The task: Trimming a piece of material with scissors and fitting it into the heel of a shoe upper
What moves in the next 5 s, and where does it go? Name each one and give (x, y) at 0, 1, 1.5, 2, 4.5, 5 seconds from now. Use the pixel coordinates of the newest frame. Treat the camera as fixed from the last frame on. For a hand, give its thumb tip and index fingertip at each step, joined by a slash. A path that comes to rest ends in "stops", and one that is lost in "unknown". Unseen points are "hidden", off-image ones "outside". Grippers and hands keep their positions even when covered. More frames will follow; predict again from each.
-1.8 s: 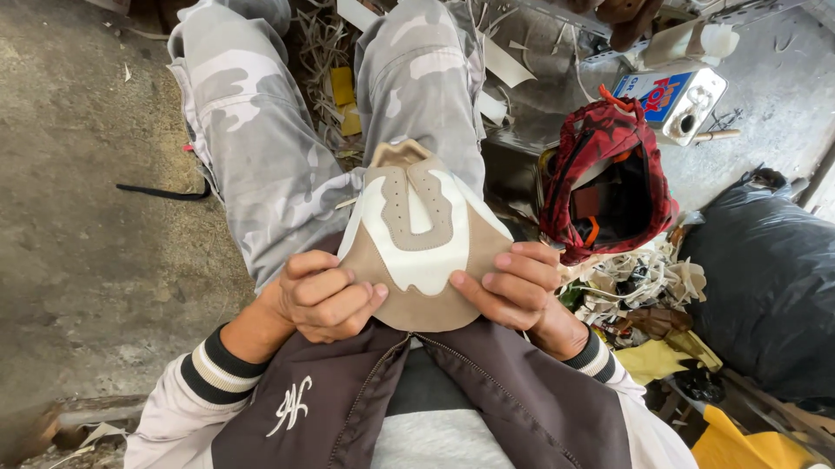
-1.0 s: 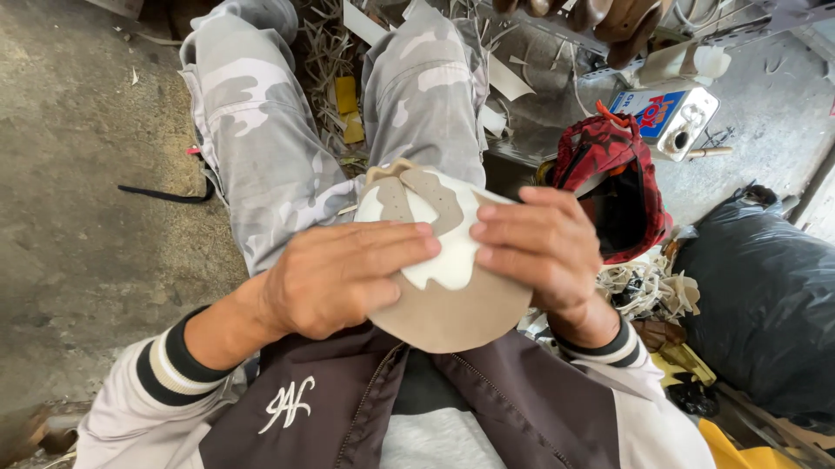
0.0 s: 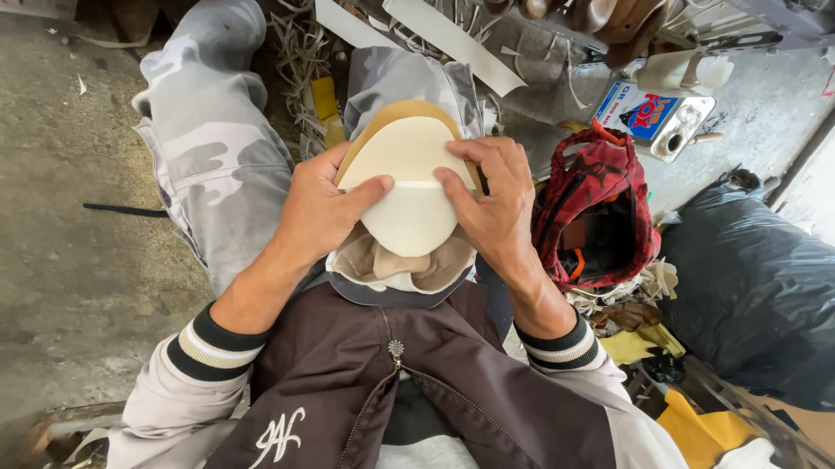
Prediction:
cream half-moon stiffener piece: (407, 154) (403, 157) (308, 168) (349, 154) (457, 141) (455, 128)
beige, white and navy shoe upper: (404, 241) (408, 238) (381, 187) (381, 187) hidden hidden
left hand: (388, 181)/(385, 157) (389, 187)/(364, 127) (331, 184)/(327, 163) (336, 225)/(273, 136) unknown
right hand: (440, 166)/(451, 145) (428, 164)/(450, 128) (371, 208)/(373, 182) (395, 173)/(394, 140) (442, 158)/(459, 139) (450, 158)/(454, 154)

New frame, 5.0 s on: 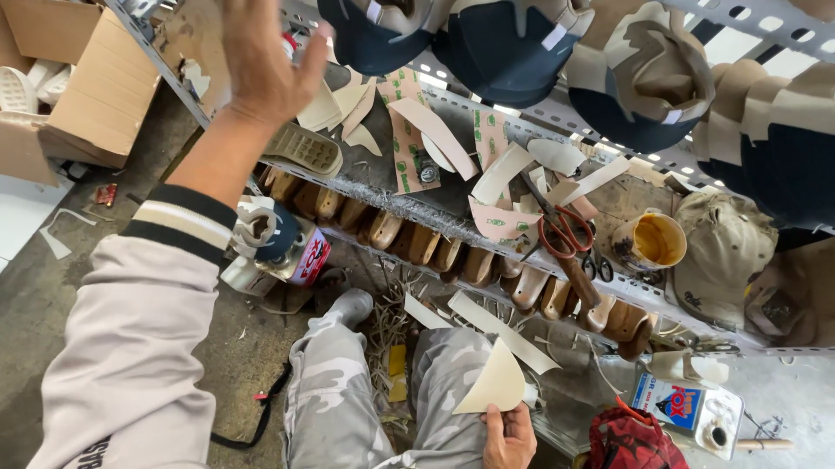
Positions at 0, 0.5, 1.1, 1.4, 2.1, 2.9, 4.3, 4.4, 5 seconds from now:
cream half-moon stiffener piece: (496, 382) (498, 387) (459, 391) (462, 447) outside (463, 412) (459, 418) (458, 419) (420, 381)
beige, white and navy shoe upper: (381, 26) (416, 202) (455, 394) (442, 436) (453, 447) outside outside outside (385, 468)
right hand: (493, 405)/(496, 403) (508, 411)/(499, 414) (472, 411)/(472, 409) outside outside (496, 409)/(497, 394) (490, 434)/(491, 408) (490, 433)/(492, 406) (456, 380)/(461, 373)

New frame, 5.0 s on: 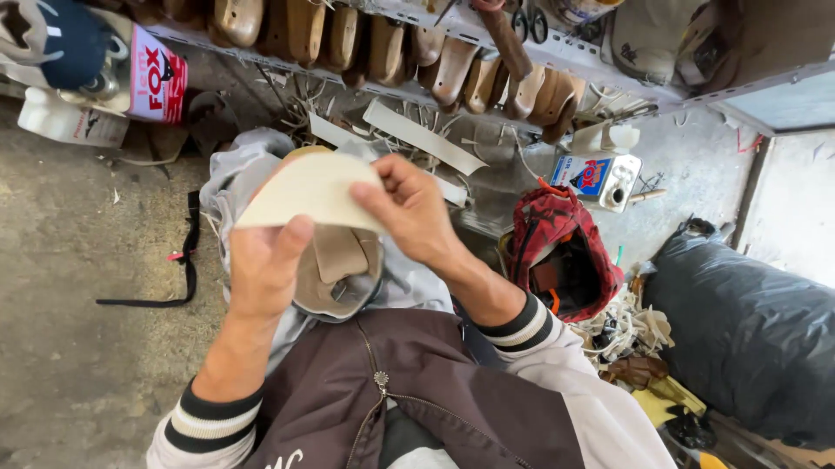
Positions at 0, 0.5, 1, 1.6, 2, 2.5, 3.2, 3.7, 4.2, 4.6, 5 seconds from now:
cream half-moon stiffener piece: (313, 193) (282, 194) (292, 227) (357, 279) (366, 279) (366, 280) (364, 299) (327, 231) (242, 202) stops
red-handled scissors: (488, 4) outside (512, 26) (396, 296) (400, 312) (397, 312) (401, 308) (407, 214) (369, 291) stops
left hand: (301, 214)/(277, 168) (275, 179)/(285, 168) (298, 206)/(293, 222) (368, 276)/(356, 284) (373, 281)/(364, 286) (375, 278)/(366, 284) (374, 297)/(362, 305) (369, 250)/(361, 246) (296, 205)/(297, 192) (303, 208)/(301, 197) (304, 210)/(300, 200)
right hand: (360, 182)/(366, 173) outside (475, 68)/(491, 67) (407, 323)/(406, 301) (405, 327)/(413, 309) (404, 325)/(415, 306) (404, 311)/(421, 310) (390, 238)/(394, 227) (373, 307)/(372, 279) (376, 308)/(377, 289) (377, 298)/(390, 296)

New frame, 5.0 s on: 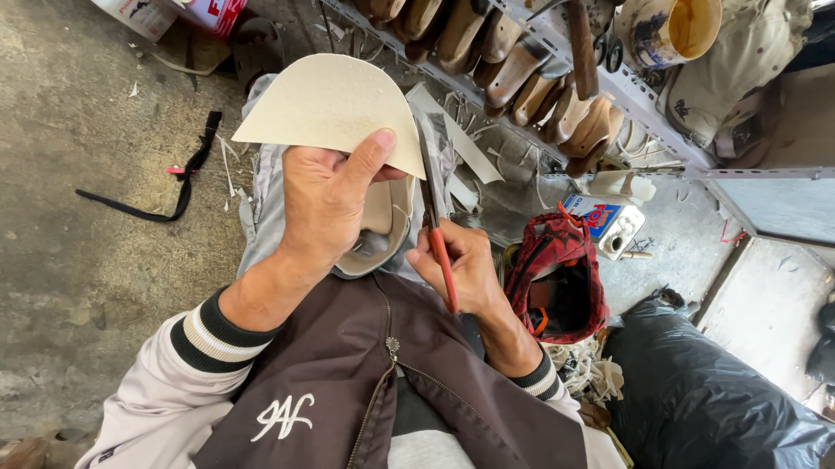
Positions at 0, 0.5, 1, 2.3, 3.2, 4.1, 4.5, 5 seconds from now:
cream half-moon stiffener piece: (333, 107) (392, 158) (545, 16) outside (388, 251) (417, 163) stops
red-handled scissors: (434, 228) (486, 181) (605, 44) hidden outside stops
beige, white and navy shoe upper: (378, 224) (378, 224) (363, 199) (367, 193) (387, 224) (434, 231) (435, 192) (442, 163)
left hand: (389, 135)/(385, 125) (426, 184)/(418, 172) (372, 159)/(376, 98) (358, 201)/(360, 191) (386, 197)/(368, 168) (399, 199)/(402, 189) (403, 194)/(403, 186) (405, 179)/(403, 168)
right hand: (408, 252)/(420, 255) (432, 214)/(435, 198) (551, 53)/(559, 61) outside (412, 230)/(410, 226) (452, 165)/(453, 153) (451, 172)/(457, 161) (451, 170)/(459, 163)

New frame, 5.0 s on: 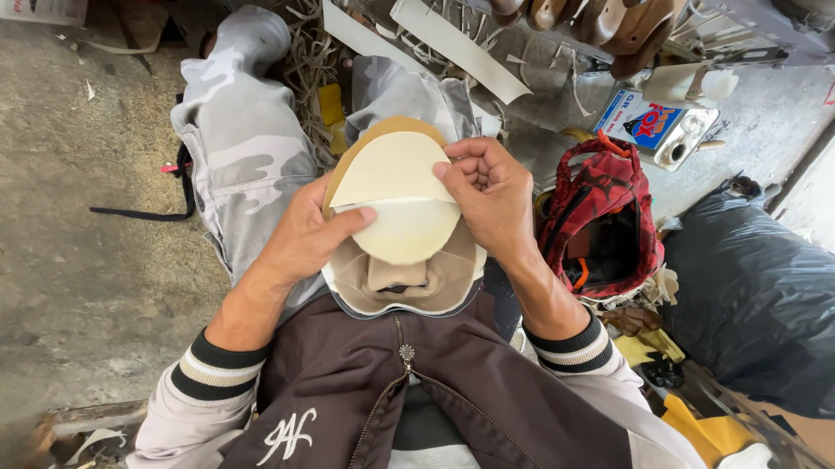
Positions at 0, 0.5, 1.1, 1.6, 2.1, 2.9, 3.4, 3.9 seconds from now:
cream half-moon stiffener piece: (394, 172) (398, 167) (427, 245) (449, 263) (498, 93) (392, 144) (396, 155) (406, 164)
beige, white and navy shoe upper: (402, 245) (424, 247) outside outside (405, 451) hidden hidden hidden
left hand: (380, 206)/(377, 189) (379, 186)/(370, 199) (381, 268)/(385, 279) (400, 282)/(416, 267) (290, 293)/(315, 284) unknown
right hand: (441, 166)/(450, 152) (460, 194)/(481, 144) (465, 252)/(466, 236) (463, 275)/(488, 210) (493, 141)/(487, 108) (422, 169)/(413, 155) (428, 177)/(413, 161) (437, 187)/(424, 180)

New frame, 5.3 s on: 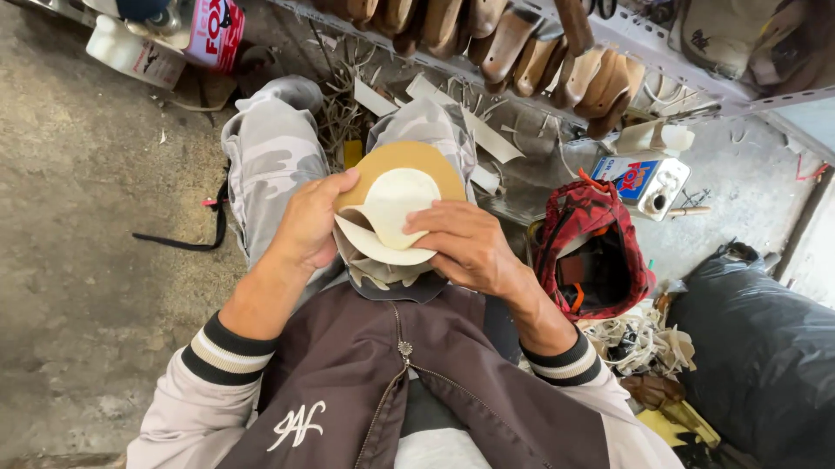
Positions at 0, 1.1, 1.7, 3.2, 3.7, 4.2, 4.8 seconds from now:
cream half-moon stiffener piece: (385, 250) (413, 170) (410, 167) (431, 198) (417, 192) (428, 225) (425, 216)
beige, white and navy shoe upper: (398, 215) (411, 225) (410, 218) (409, 267) (411, 249) (422, 259) (423, 255)
left hand: (359, 176)/(366, 190) (385, 196)/(389, 171) (390, 192)/(396, 174) (395, 209)/(404, 231) (379, 201)/(384, 211) (401, 236)/(414, 215) (397, 222)/(405, 204)
right hand: (422, 246)/(415, 242) (451, 173)/(453, 158) (451, 174)/(454, 158) (401, 268)/(402, 229) (420, 276)/(406, 264) (448, 235)/(450, 221) (478, 217)/(459, 193)

